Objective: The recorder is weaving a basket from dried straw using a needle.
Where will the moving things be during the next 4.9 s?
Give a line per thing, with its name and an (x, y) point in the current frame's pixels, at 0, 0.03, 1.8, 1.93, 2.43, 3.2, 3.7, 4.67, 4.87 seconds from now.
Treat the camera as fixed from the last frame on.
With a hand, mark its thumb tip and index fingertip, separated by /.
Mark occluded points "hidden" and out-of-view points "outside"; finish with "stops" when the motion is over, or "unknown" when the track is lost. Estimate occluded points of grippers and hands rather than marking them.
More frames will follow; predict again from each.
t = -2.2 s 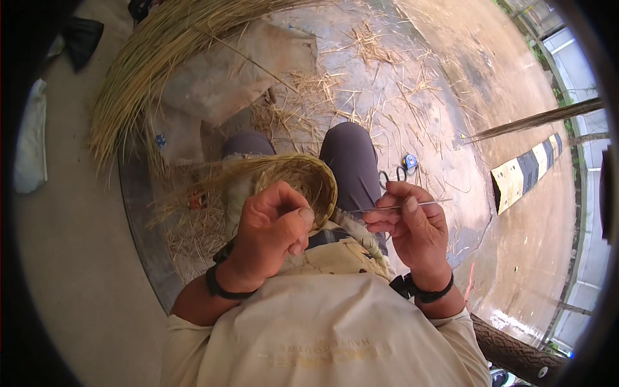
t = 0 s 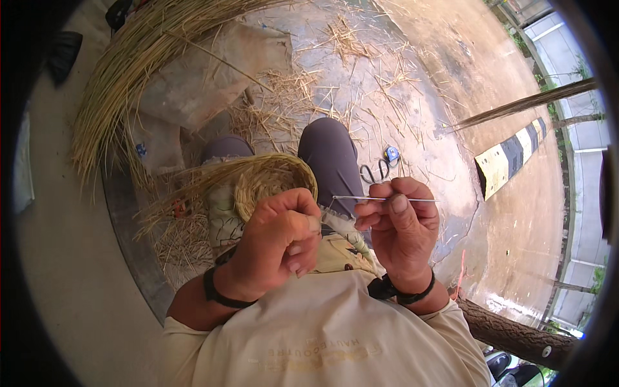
long metal needle: (387, 198) (386, 198) (389, 199) (393, 198) (409, 194) (414, 201) stops
thin pale thread: (327, 209) (326, 209) hidden hidden (350, 214) (352, 209) (348, 206) stops
left hand: (311, 224)/(305, 228) (310, 224)/(305, 228) (318, 224)/(316, 226) (312, 228)/(310, 231) (330, 223)/(327, 226) (331, 218)/(330, 223) (329, 214)/(328, 221) stops
right hand: (402, 202)/(394, 177) (402, 203)/(394, 177) (402, 201)/(392, 180) (406, 199)/(396, 179) (423, 195)/(415, 176) (427, 204)/(421, 184) unknown

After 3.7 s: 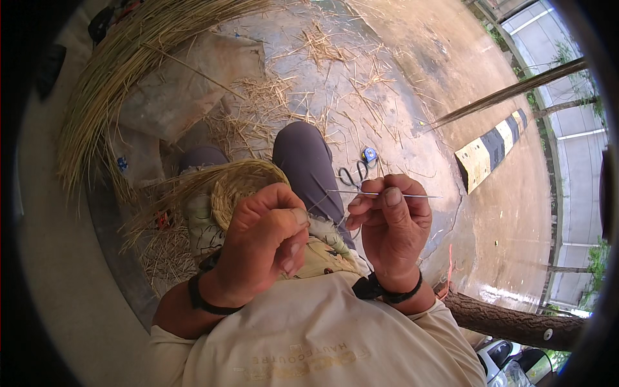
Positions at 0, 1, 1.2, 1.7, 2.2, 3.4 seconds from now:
long metal needle: (384, 195) (381, 196) (381, 198) (382, 208) (380, 222) (522, 146)
thin pale thread: (316, 203) (315, 204) (315, 203) (314, 204) (313, 200) (298, 127)
left hand: (298, 212)/(297, 220) (295, 214)/(294, 222) (295, 214)/(294, 222) (295, 215)/(296, 217) (306, 211)/(310, 214) (111, 156)/(114, 148)

